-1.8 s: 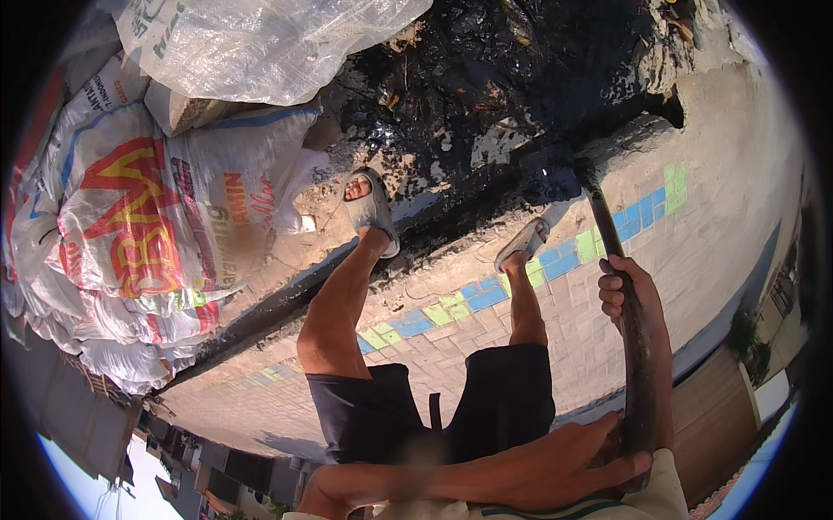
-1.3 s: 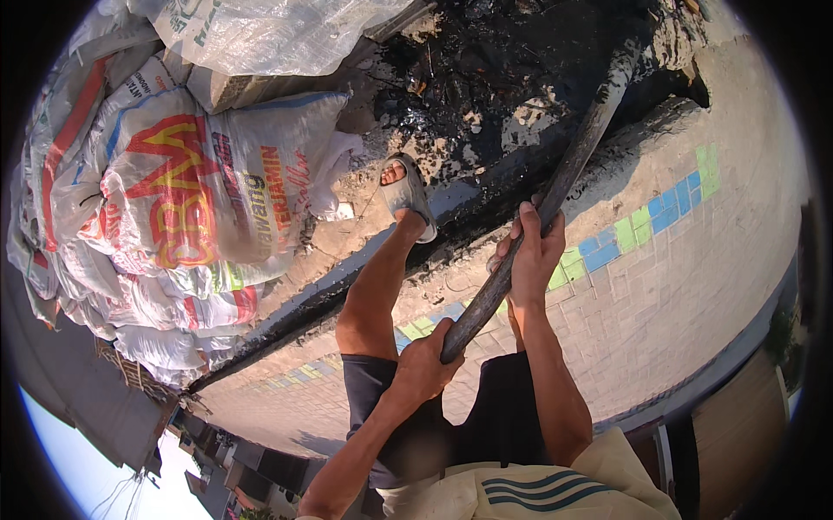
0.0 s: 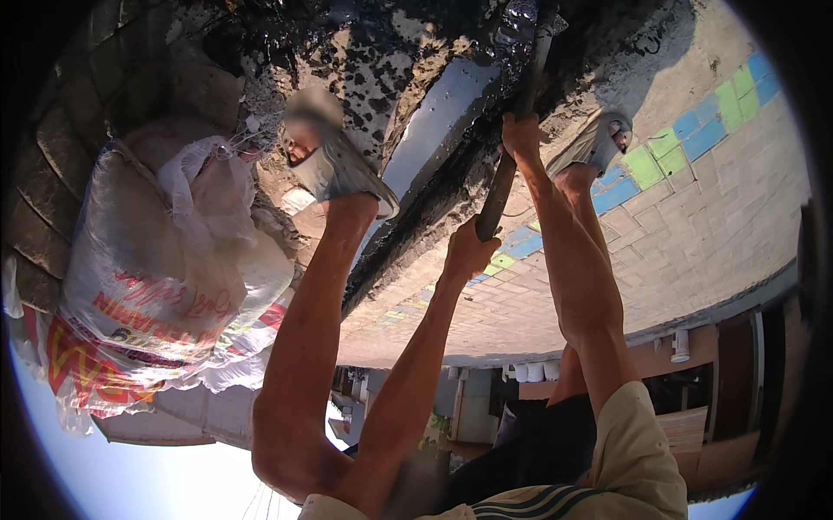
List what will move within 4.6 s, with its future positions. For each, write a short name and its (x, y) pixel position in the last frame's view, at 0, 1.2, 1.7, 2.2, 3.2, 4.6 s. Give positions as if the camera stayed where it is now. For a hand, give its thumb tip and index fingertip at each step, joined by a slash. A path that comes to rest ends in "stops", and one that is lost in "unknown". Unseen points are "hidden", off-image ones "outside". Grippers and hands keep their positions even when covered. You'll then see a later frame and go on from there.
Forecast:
hoe with wooden handle: (521, 114) (604, 232) (372, 516) (635, 288) (479, 141) (575, 327)
left hand: (498, 241)/(487, 230) (639, 412)/(611, 399) outside/(306, 514) (448, 425)/(432, 406) (459, 260)/(443, 253) outside/(541, 465)
right hand: (503, 110)/(514, 121) (576, 179)/(587, 198) (325, 507)/(336, 480) (571, 299)/(571, 288) (458, 143)/(474, 149) (561, 266)/(562, 268)

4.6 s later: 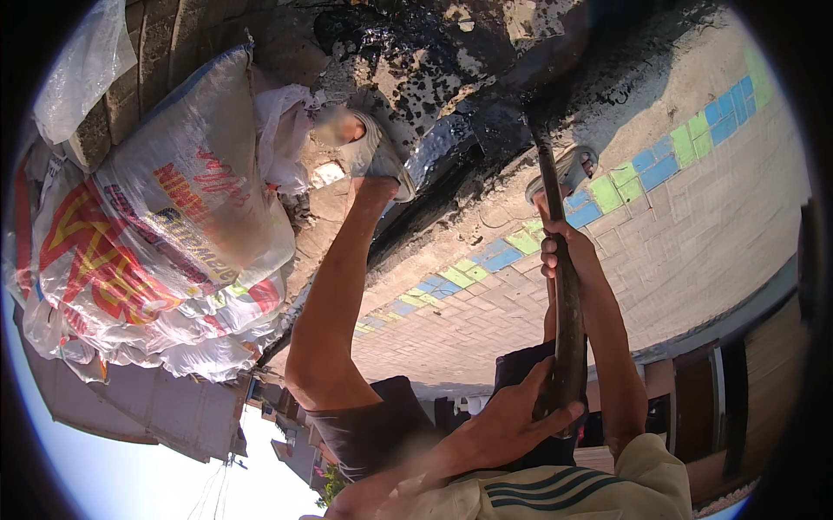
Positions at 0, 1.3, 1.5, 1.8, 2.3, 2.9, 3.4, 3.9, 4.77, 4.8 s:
hoe with wooden handle: (562, 247) (511, 274) (488, 205) (477, 142) (495, 113) (528, 142) (530, 124) (498, 129) (475, 139) (471, 138)
left hand: (577, 404)/(552, 361) (528, 374)/(493, 358) (536, 189)/(530, 166) (530, 119)/(530, 112) (564, 97)/(567, 96) (565, 156)/(570, 145) (460, 188)/(470, 195) (430, 171)/(434, 180) (425, 163)/(424, 168) (428, 166)/(427, 170)
right hand: (546, 223)/(546, 228) (499, 226)/(494, 237) (469, 188)/(464, 192) (469, 142)/(463, 136) (473, 122)/(468, 112) (507, 128)/(503, 133) (514, 121)/(524, 130) (478, 129)/(486, 141) (445, 140)/(446, 144) (445, 140)/(445, 144)

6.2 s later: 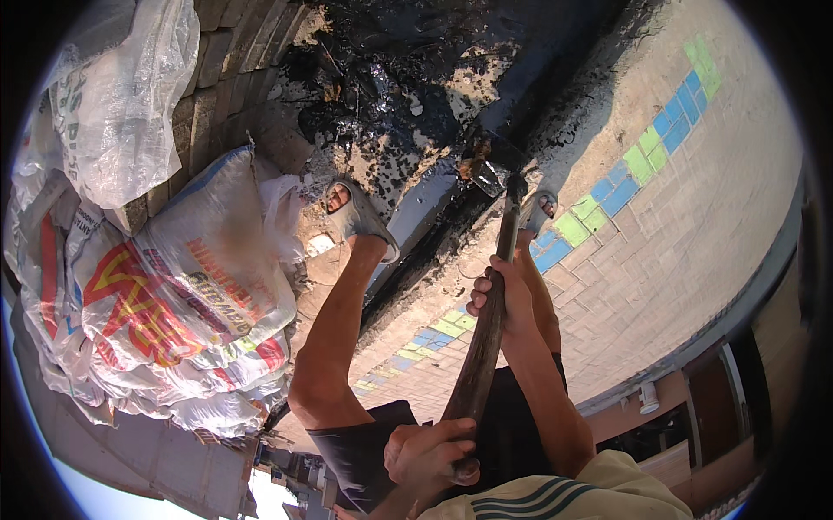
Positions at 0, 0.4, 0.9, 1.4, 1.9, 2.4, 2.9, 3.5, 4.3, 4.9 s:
hoe with wooden handle: (500, 270) (350, 235) (688, 268) (684, 326) (586, 363) (491, 384) (415, 393) (392, 417) (344, 428) (326, 431)
left hand: (466, 444)/(452, 435) (203, 397)/(221, 382) (371, 446)/(367, 428) (513, 423)/(511, 418) (554, 415)/(547, 411) (577, 420)/(576, 417) (560, 426)/(558, 421) (505, 442)/(505, 438) outside (360, 498)/(362, 495)
right hand: (492, 256)/(489, 270) (300, 277)/(331, 252) (676, 267)/(673, 270) (683, 328)/(682, 332) (619, 334)/(625, 333) (508, 379)/(508, 378) (427, 401)/(421, 395) (398, 429)/(394, 425) (354, 438)/(348, 431) (327, 440)/(322, 437)

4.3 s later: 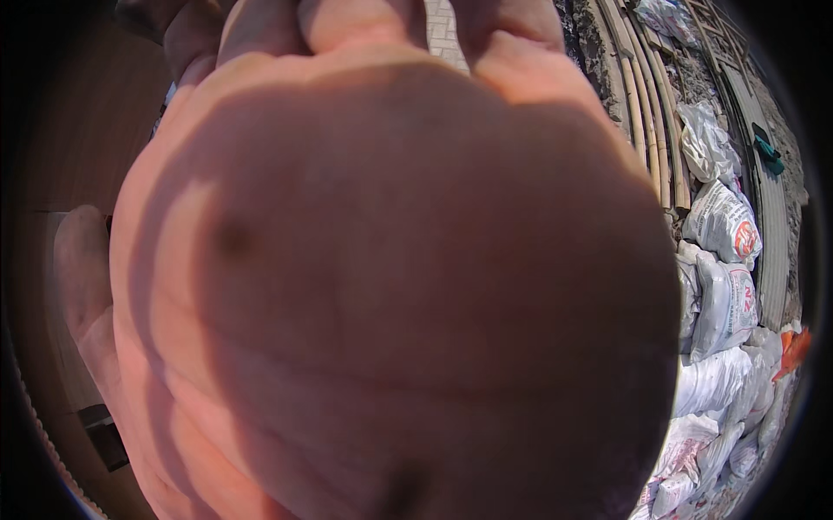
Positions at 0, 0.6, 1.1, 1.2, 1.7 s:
hoe with wooden handle: (542, 374) (575, 261) (592, 157) (594, 140) (583, 60)
right hand: (528, 424)/(535, 419) (579, 299)/(588, 297) (600, 166)/(605, 167) (601, 151)/(606, 152) (592, 68)/(596, 72)

